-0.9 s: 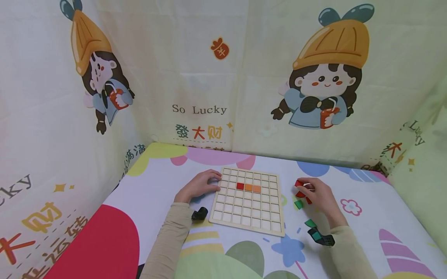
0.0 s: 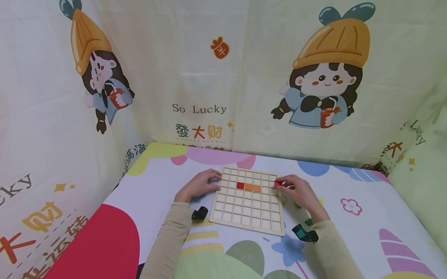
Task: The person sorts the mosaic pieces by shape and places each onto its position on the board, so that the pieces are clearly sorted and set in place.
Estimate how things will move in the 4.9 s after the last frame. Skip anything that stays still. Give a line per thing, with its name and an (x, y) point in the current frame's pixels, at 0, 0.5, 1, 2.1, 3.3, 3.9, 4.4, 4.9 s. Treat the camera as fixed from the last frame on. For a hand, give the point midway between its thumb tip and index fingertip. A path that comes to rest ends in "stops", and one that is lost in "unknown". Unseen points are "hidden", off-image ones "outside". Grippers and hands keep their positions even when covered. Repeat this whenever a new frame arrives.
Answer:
red square tile: (277, 184) (269, 186) (266, 187) stops
right hand: (277, 186) (268, 188) (266, 189) (266, 191) (267, 190) (289, 188) (313, 199) (312, 206)

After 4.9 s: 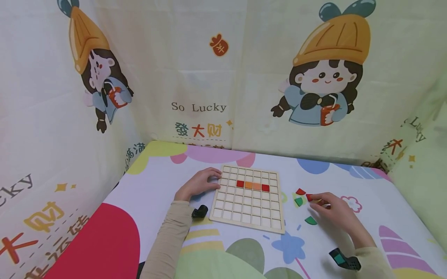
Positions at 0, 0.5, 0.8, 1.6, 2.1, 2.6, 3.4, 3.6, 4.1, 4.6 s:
green quarter-circle tile: (299, 201) (299, 201) (297, 201) (289, 201) (288, 199) (285, 193) (269, 182) (268, 182) (263, 183) (260, 183)
right hand: (311, 204) (302, 205) (297, 204) (291, 204) (289, 204) (287, 196) (271, 186) (268, 185) (263, 186) (260, 186)

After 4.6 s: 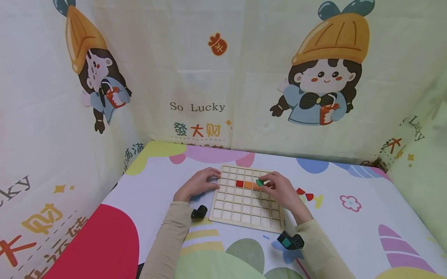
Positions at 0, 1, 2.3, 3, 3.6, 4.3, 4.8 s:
green quarter-circle tile: (259, 183) (249, 185) (239, 190) stops
right hand: (260, 186) (249, 187) (239, 193) (239, 193) (240, 192) (282, 199) (306, 212)

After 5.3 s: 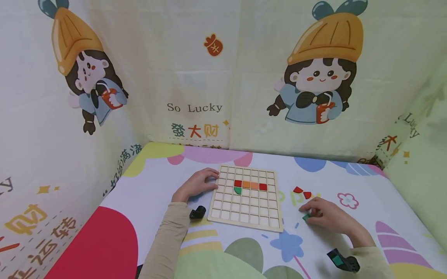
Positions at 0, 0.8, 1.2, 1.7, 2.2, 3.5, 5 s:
green quarter-circle tile: (306, 217) (296, 207) (294, 206) (294, 206) (293, 206) (290, 203) (262, 187)
right hand: (305, 219) (296, 211) (295, 208) (295, 210) (294, 209) (292, 206) (262, 189)

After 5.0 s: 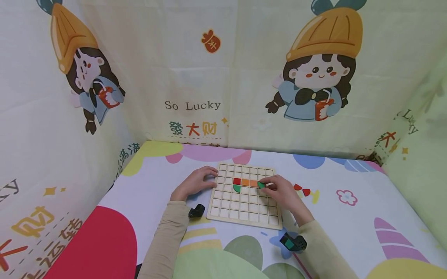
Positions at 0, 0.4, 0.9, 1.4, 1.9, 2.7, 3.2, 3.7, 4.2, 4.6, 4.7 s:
green quarter-circle tile: (261, 185) (254, 185) (248, 186) (246, 188) stops
right hand: (261, 187) (255, 187) (247, 188) (246, 189) (246, 191) (246, 192) (246, 191) (257, 184) (285, 184) (305, 188) (309, 191)

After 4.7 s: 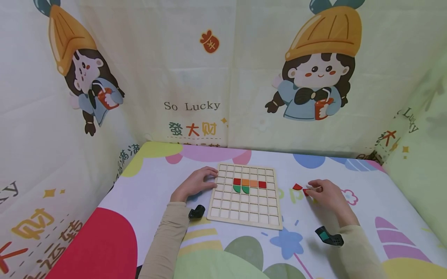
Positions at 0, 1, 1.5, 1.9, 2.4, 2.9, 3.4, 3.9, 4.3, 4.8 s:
red quarter-circle tile: (306, 192) (302, 192) (299, 194) (299, 194) (301, 191) (297, 189) (286, 186) (268, 187) (259, 186) (255, 187)
right hand: (309, 190) (306, 195) (301, 198) (301, 198) (302, 195) (298, 192) (288, 189) (268, 190) (259, 188) (254, 189)

